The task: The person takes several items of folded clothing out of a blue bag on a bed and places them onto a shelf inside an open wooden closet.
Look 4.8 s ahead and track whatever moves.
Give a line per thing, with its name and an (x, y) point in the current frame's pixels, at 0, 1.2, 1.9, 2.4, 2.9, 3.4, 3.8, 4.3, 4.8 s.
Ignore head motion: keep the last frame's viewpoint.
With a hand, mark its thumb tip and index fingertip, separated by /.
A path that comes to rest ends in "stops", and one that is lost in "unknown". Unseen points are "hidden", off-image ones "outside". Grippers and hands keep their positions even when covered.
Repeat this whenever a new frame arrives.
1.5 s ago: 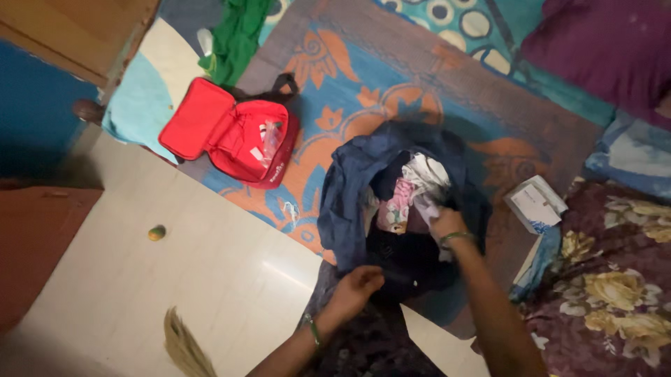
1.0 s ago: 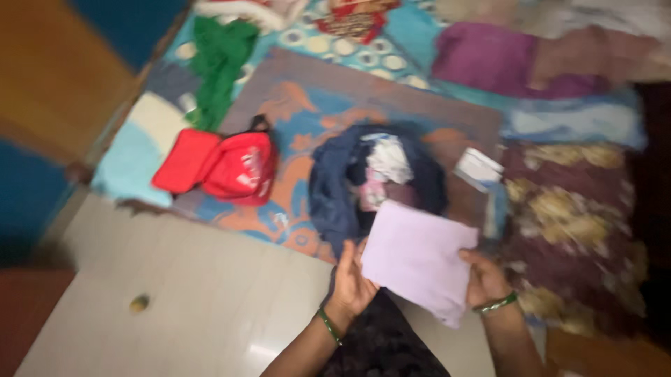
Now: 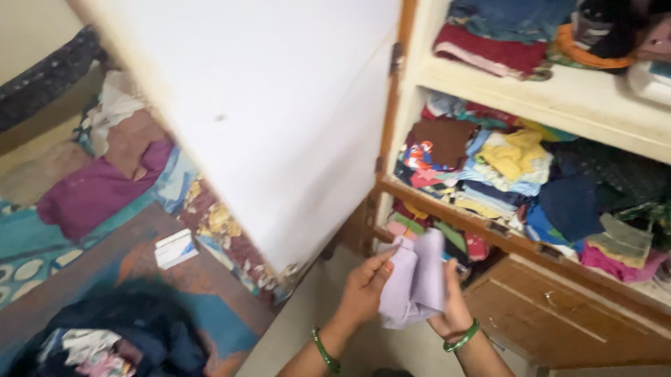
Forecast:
lavender folded garment: (413, 280) (496, 190) outside outside outside outside stops
pink printed garment: (105, 364) (105, 364) (105, 364) (105, 364) (105, 364) (105, 364) (105, 364) (105, 364) (199, 357)
left hand: (390, 266)/(395, 252) (425, 129)/(426, 122) outside outside (621, 16)/(594, 22) (422, 168)/(432, 164) (328, 287)/(326, 275) (269, 346)/(268, 341) outside
right hand: (454, 260)/(416, 250) (513, 214)/(506, 205) (523, 146)/(557, 118) outside (577, 19)/(600, 4) (459, 108)/(463, 82) (320, 291)/(317, 286) (236, 348)/(236, 342) (224, 348)/(230, 349)

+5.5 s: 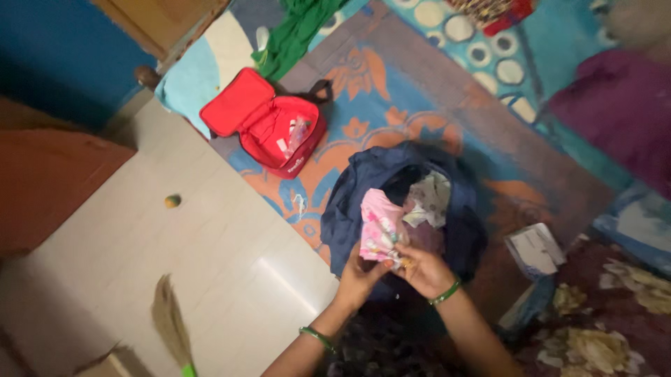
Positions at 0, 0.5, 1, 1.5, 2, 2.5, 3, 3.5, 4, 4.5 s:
pink printed garment: (382, 227) outside outside hidden hidden hidden hidden hidden hidden hidden
left hand: (384, 265)/(377, 245) (423, 336)/(421, 338) outside outside outside outside outside outside (365, 324)/(368, 317) (356, 281)/(358, 277)
right hand: (404, 245)/(395, 243) outside/(474, 349) outside outside unknown

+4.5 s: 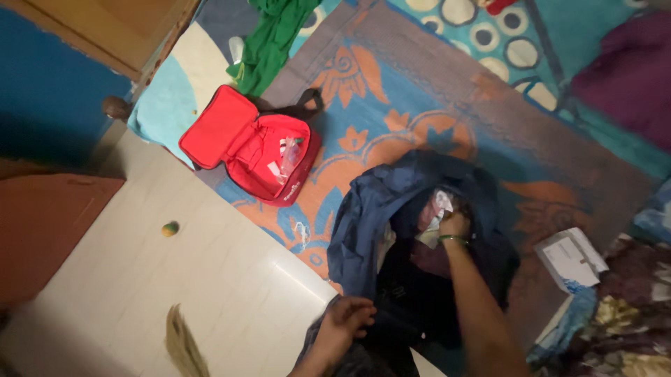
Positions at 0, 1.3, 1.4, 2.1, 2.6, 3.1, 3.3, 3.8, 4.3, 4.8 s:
white patterned garment: (442, 206) outside outside outside outside stops
cream folded garment: hidden (492, 290) (492, 290) (492, 290) (492, 290) (492, 290) (492, 290) (438, 245) (464, 269) outside
left hand: (366, 311)/(369, 305) outside outside outside outside outside outside (366, 347)/(370, 336) (372, 347)/(377, 336) outside
right hand: (444, 206)/(450, 209) outside outside outside outside outside outside/(443, 367) (404, 222)/(419, 223) (488, 274)/(474, 254) outside

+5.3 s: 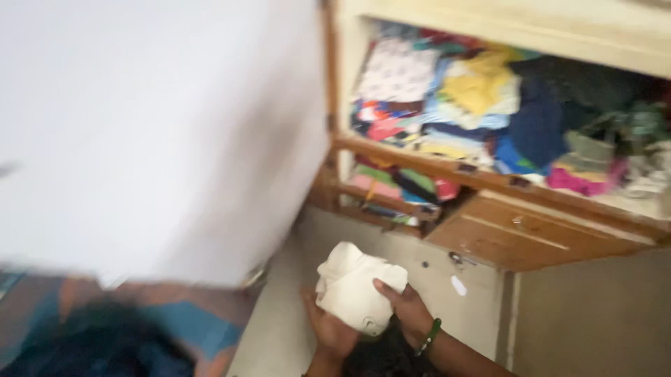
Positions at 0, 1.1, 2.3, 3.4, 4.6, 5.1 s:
cream folded garment: (356, 288) (529, 135) hidden hidden (538, 157) (538, 157)
mauve folded garment: outside outside outside outside outside (442, 313)
left hand: (304, 291)/(341, 265) (449, 198)/(457, 204) outside outside outside/(220, 327) (359, 283)/(405, 251)
right hand: (377, 285)/(377, 278) (485, 159)/(493, 139) outside outside outside (471, 287)/(464, 285)

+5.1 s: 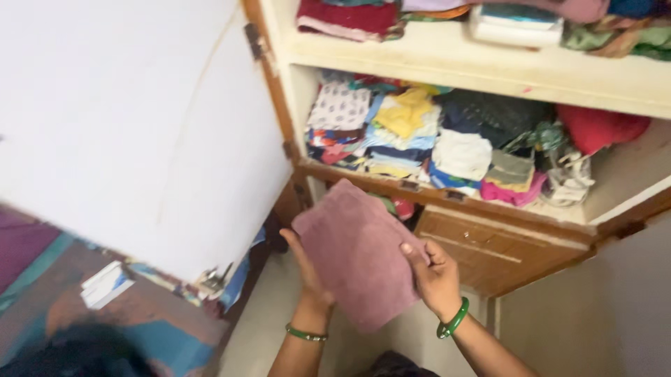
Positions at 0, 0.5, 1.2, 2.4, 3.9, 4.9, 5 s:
mauve folded garment: (359, 254) (401, 219) (450, 114) outside stops
left hand: (295, 238)/(340, 216) (398, 221)/(401, 209) (436, 170)/(443, 145) (372, 122)/(371, 106) outside outside outside
right hand: (406, 252)/(403, 254) (459, 238)/(486, 235) (423, 192)/(427, 160) (369, 15)/outside (148, 369)/(148, 364) (39, 359)/(43, 349) outside

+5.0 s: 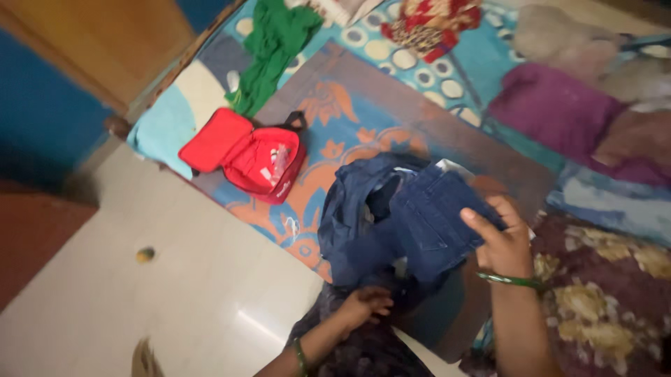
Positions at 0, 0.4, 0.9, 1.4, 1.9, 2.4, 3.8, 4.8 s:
dark blue jeans: (435, 222) (511, 331) outside outside hidden hidden hidden hidden
left hand: (382, 300)/(385, 294) (381, 286)/(397, 295) (414, 358)/outside outside unknown
right hand: (465, 214)/(474, 208) outside outside outside outside unknown

